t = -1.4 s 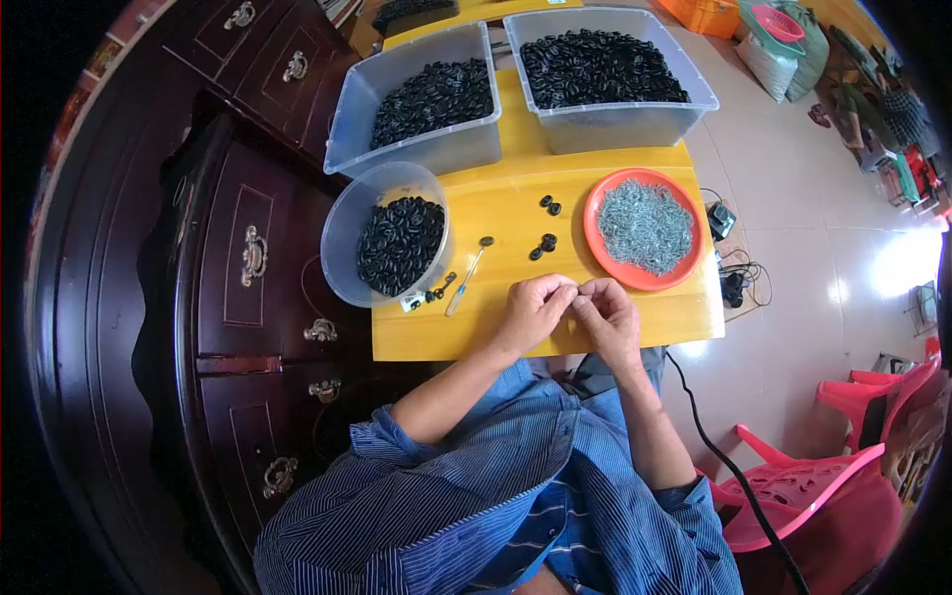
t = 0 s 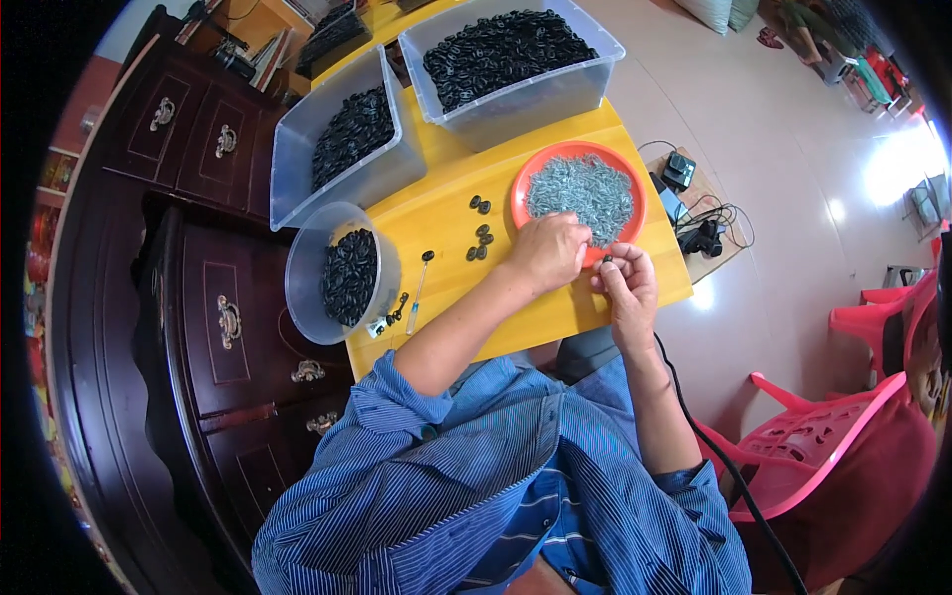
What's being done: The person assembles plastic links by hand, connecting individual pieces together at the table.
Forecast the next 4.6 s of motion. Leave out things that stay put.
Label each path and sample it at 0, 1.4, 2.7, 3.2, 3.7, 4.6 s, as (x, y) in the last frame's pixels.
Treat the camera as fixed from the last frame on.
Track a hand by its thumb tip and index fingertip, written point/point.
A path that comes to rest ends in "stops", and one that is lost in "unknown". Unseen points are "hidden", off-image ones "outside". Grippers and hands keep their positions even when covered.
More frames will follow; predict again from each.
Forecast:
black oval plastic link half: (607, 260) (594, 267) (531, 293) stops
left hand: (581, 244)/(582, 245) (549, 289)/(543, 284) (519, 288)/(521, 271) (517, 287)/(518, 277) (506, 286)/(509, 271) (477, 258)/(471, 251)
right hand: (611, 262)/(612, 250) (599, 272)/(596, 257) (538, 291)/(540, 276) stops

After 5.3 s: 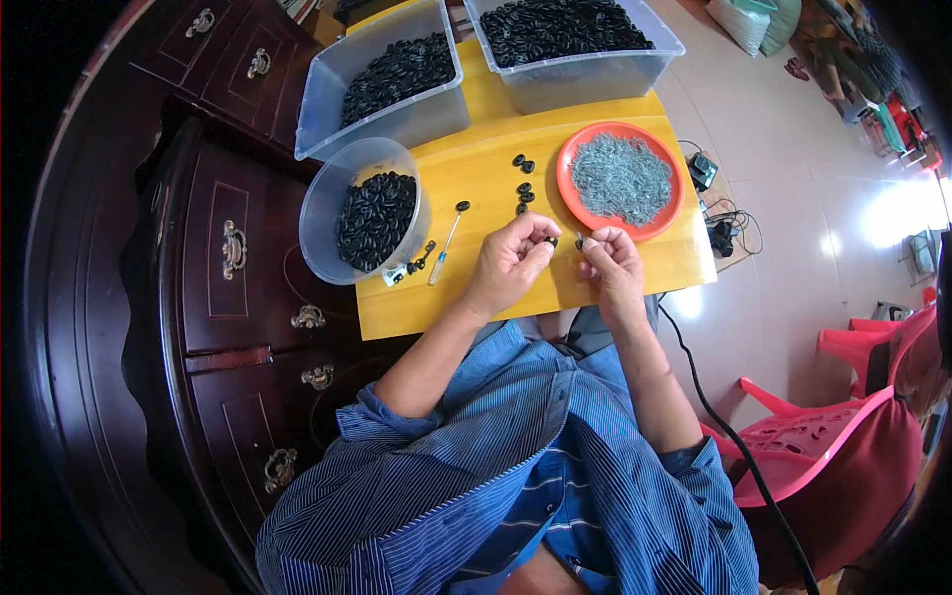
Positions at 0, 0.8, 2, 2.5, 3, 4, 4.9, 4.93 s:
black oval plastic link half: (580, 242) (577, 244) (560, 260) (566, 256) (569, 252) (584, 234) stops
black oval plastic link half: (552, 241) (545, 237) (550, 248) (548, 242) (545, 237) hidden (559, 261) (555, 256)
left hand: (550, 249)/(556, 235) (548, 241)/(547, 234) (550, 258)/(556, 240) (547, 251)/(551, 236) (539, 244)/(547, 230) (585, 269)/(582, 259) (566, 276)/(571, 256) (561, 270)/(565, 251)
right hand: (589, 241)/(595, 236) (587, 242)/(593, 236) (569, 255)/(575, 249) (573, 253)/(580, 245) (578, 250)/(585, 243) (594, 235)/(599, 230) stops

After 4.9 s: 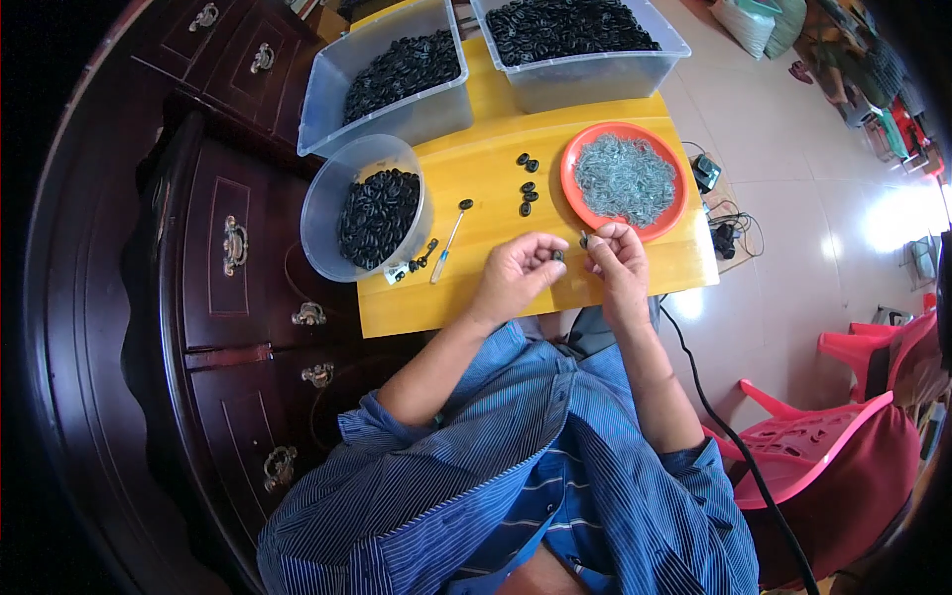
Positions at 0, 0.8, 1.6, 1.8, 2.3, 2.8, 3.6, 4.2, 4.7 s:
black oval plastic link half: (585, 241) (566, 258) (566, 257) (566, 256) (563, 255) stops
left hand: (564, 271)/(568, 251) (553, 259)/(564, 236) (556, 264)/(570, 245) (556, 264)/(570, 246) (555, 264)/(569, 247) (565, 261)/(566, 227) (562, 266)/(561, 243) stops
right hand: (595, 238)/(600, 233) (573, 255)/(580, 246) (574, 257)/(580, 248) (574, 256)/(580, 247) (570, 255)/(578, 251) (571, 248)/(582, 247) (575, 241)/(580, 241) stops

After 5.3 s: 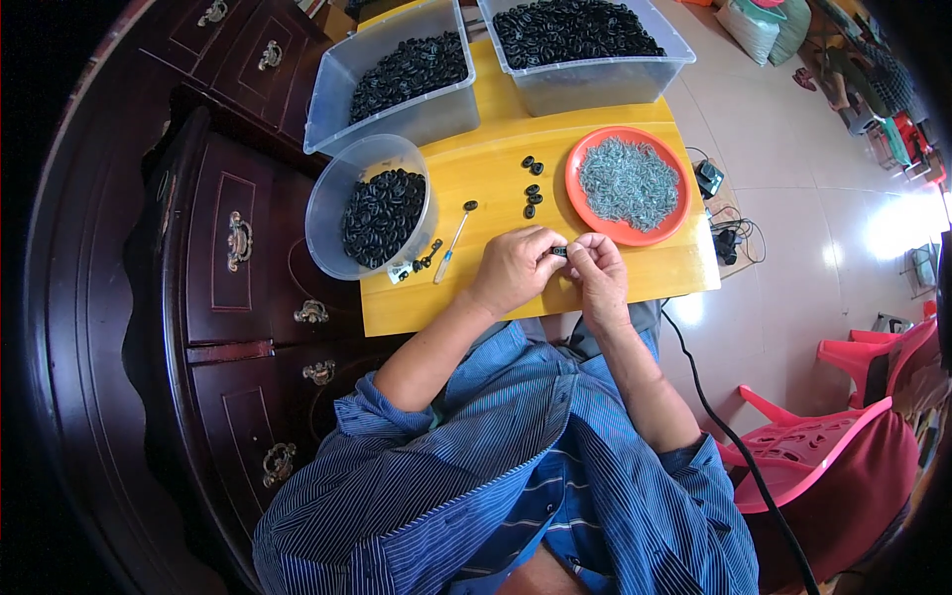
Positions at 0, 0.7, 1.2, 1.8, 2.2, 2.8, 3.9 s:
black oval plastic link half: (537, 168) (537, 168) (537, 168) (545, 191) (550, 208) (554, 253) (555, 262)
left hand: (560, 259)/(560, 244) (485, 182)/(485, 166) (518, 180)/(521, 164) (537, 170)/(533, 165) (546, 208)/(549, 202) (544, 253)/(549, 249) (549, 253)/(548, 252)

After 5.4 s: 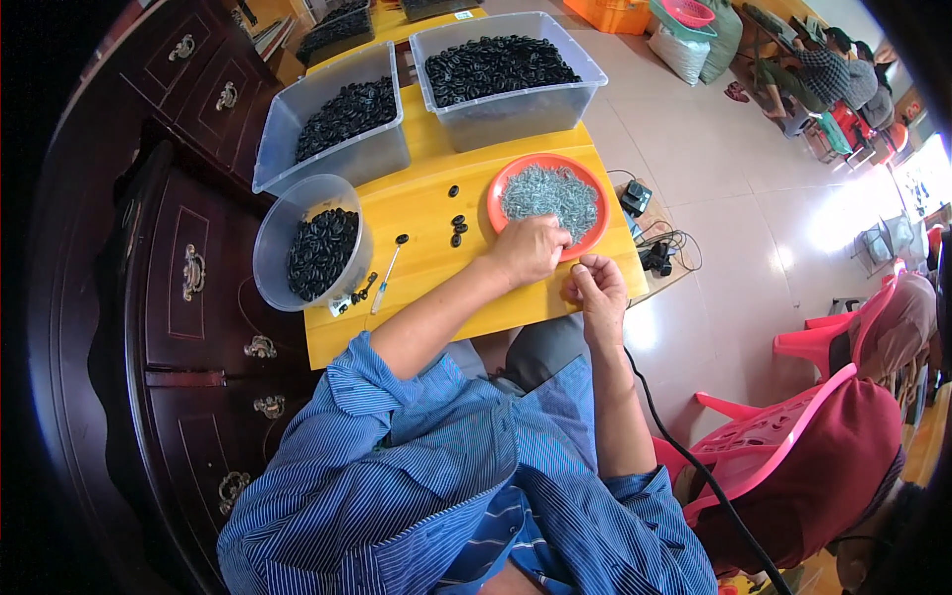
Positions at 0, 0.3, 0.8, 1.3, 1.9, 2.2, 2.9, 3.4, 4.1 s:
tiny silver metal spring: hidden hidden hidden hidden (566, 236) (560, 237) (552, 248) (521, 262) (517, 269)
left hand: (558, 245)/(562, 245) (558, 253)/(556, 250) (560, 260)/(552, 258) (556, 232)/(545, 234) (562, 234)/(559, 234) (555, 236)/(551, 236) (545, 249)/(546, 246) (511, 263)/(511, 260) (508, 266)/(508, 265)
right hand: (579, 265)/(582, 260) (579, 266)/(581, 260) (579, 266)/(581, 260) (579, 265)/(580, 259) (569, 242)/(566, 245) (563, 243)/(562, 247) (559, 250)/(555, 255) (535, 268)/(537, 262) (528, 270)/(529, 260)

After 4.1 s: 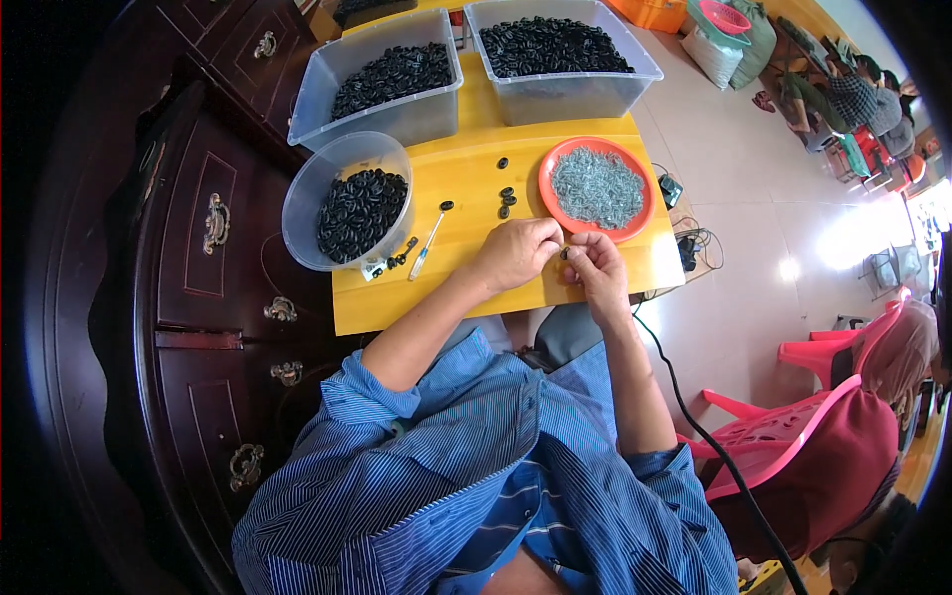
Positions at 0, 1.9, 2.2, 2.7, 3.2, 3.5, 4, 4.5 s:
black oval plastic link half: (567, 253) (564, 254) (569, 252) (569, 252) (575, 244) stops
black oval plastic link half: hidden hidden (529, 258) (531, 256) (563, 271) (579, 291) (578, 296) (552, 281)
left hand: (556, 243)/(555, 242) (545, 246)/(548, 241) (524, 245)/(527, 234) (530, 260)/(525, 252) (562, 280)/(566, 266) (574, 297)/(581, 285) (572, 302)/(585, 290) (553, 287)/(563, 275)
right hand: (573, 249)/(574, 240) (569, 251)/(578, 248) (576, 247)/(583, 244) (578, 248)/(583, 243) (586, 242)/(591, 237) stops

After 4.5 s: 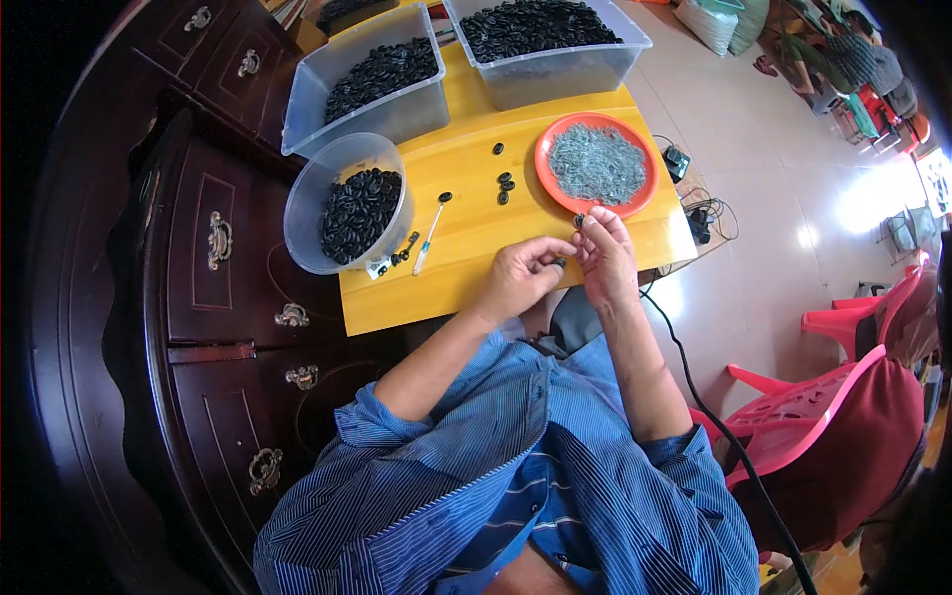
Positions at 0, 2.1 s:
black oval plastic link half: (579, 222) (549, 246)
black oval plastic link half: (558, 263) (537, 241)
left hand: (560, 270)/(568, 256) (536, 250)/(542, 231)
right hand: (590, 219)/(593, 211) (555, 243)/(557, 234)

